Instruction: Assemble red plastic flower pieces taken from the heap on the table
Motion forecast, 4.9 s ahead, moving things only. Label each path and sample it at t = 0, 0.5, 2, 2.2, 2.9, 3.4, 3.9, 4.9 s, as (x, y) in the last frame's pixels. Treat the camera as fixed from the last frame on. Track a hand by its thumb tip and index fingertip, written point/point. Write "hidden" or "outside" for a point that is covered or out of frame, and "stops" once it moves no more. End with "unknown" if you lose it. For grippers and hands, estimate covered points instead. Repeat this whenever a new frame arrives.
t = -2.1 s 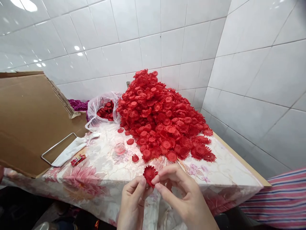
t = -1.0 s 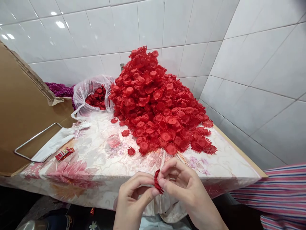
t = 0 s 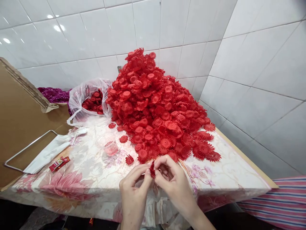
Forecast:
stack of red plastic flower pieces: (153, 170) (151, 166) (137, 164) (138, 164) (134, 166) (133, 166) (137, 161) (159, 170)
red plastic flower piece: hidden hidden (162, 145) (163, 145) (146, 121) hidden hidden hidden
left hand: (150, 170)/(155, 171) (149, 169)/(152, 167) (133, 164)/(134, 167) (134, 163)/(135, 165) (130, 165)/(132, 169) (129, 166)/(131, 169) (133, 161)/(135, 162) (160, 177)/(159, 177)
right hand: (153, 171)/(156, 170) (148, 172)/(150, 164) (159, 144)/(164, 141) (160, 137)/(163, 139) (144, 120)/(146, 119) (142, 117)/(146, 116) (137, 148)/(141, 151) (161, 177)/(162, 172)

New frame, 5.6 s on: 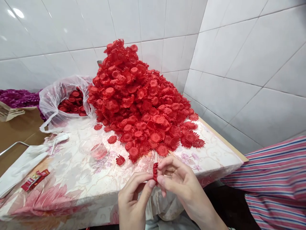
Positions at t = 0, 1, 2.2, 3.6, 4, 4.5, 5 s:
stack of red plastic flower pieces: (155, 172) (155, 173) (126, 160) (137, 176) stops
red plastic flower piece: hidden hidden (153, 158) (159, 154) (158, 150) (154, 152) hidden
red plastic flower piece: hidden hidden hidden (123, 151) (124, 149) (118, 155) (120, 160)
left hand: (155, 178)/(154, 180) (156, 181)/(159, 186) (123, 161)/(122, 167) (123, 155)/(125, 155) (126, 153)/(122, 154) (120, 154)/(117, 151) (120, 154)/(113, 145)
right hand: (156, 177)/(159, 171) (156, 182)/(159, 172) (155, 155)/(157, 157) (156, 153)/(154, 145) (154, 152)/(155, 143) (152, 154)/(152, 148) (133, 162)/(128, 155)

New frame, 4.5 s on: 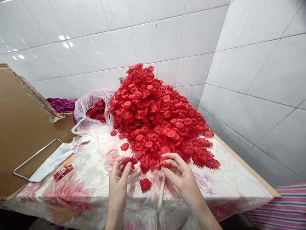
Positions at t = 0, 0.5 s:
left hand: (132, 160)/(129, 157) (132, 160)/(126, 151)
right hand: (161, 166)/(162, 160) (143, 170)/(139, 163)

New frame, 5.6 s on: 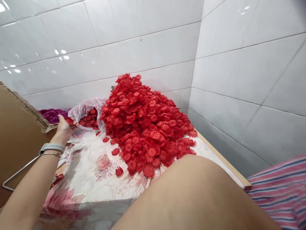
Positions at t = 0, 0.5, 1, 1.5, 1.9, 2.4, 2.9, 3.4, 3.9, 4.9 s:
stack of red plastic flower pieces: (69, 121) (64, 127) (87, 151) (59, 184) (75, 182) (93, 180) (92, 180) (98, 179) (104, 177) (95, 177)
left hand: (73, 112)/(74, 113) (68, 115)/(69, 114) (77, 134)/(91, 150) (46, 188)/(49, 173) (74, 181)/(62, 186) (82, 178)/(100, 162) (89, 176)/(94, 165) (93, 175)/(100, 161) (94, 177)/(106, 165) (97, 174)/(97, 165)

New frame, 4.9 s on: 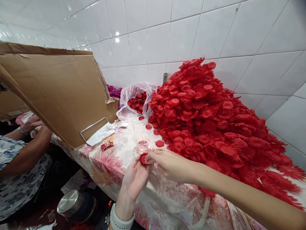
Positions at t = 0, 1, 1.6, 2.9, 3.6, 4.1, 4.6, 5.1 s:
stack of red plastic flower pieces: (144, 158) (152, 160) (158, 164) (167, 155) (170, 156) (181, 168) (200, 178) (210, 183)
left hand: (142, 155)/(147, 147) (148, 155)/(155, 147) (153, 157)/(159, 149) (155, 154)/(161, 150) (166, 160)/(166, 157) (179, 175)/(185, 165) (194, 186)/(207, 184) (202, 191)/(206, 181)
right hand: (157, 165)/(147, 165) (168, 165)/(156, 162) (168, 165)/(157, 164) (166, 157)/(162, 157) (169, 158)/(169, 163) (187, 162)/(178, 164) (212, 187)/(196, 172) (216, 187)/(203, 169)

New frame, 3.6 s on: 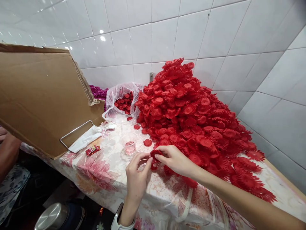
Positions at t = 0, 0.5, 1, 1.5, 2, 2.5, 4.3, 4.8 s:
stack of red plastic flower pieces: (156, 155) (165, 166) (181, 173) (190, 176) (201, 180) (198, 184) hidden (205, 171)
left hand: (152, 160)/(152, 157) (164, 172)/(168, 163) (177, 182)/(187, 178) (184, 185)/(187, 175) (177, 176)/(176, 168) (179, 178)/(181, 172) (184, 180)/(184, 174) (193, 170)/(196, 164)
right hand: (154, 157)/(154, 162) (168, 159)/(161, 162) (191, 180)/(179, 167) (195, 179)/(185, 164) (197, 175)/(189, 169) (194, 175)/(184, 174) unknown

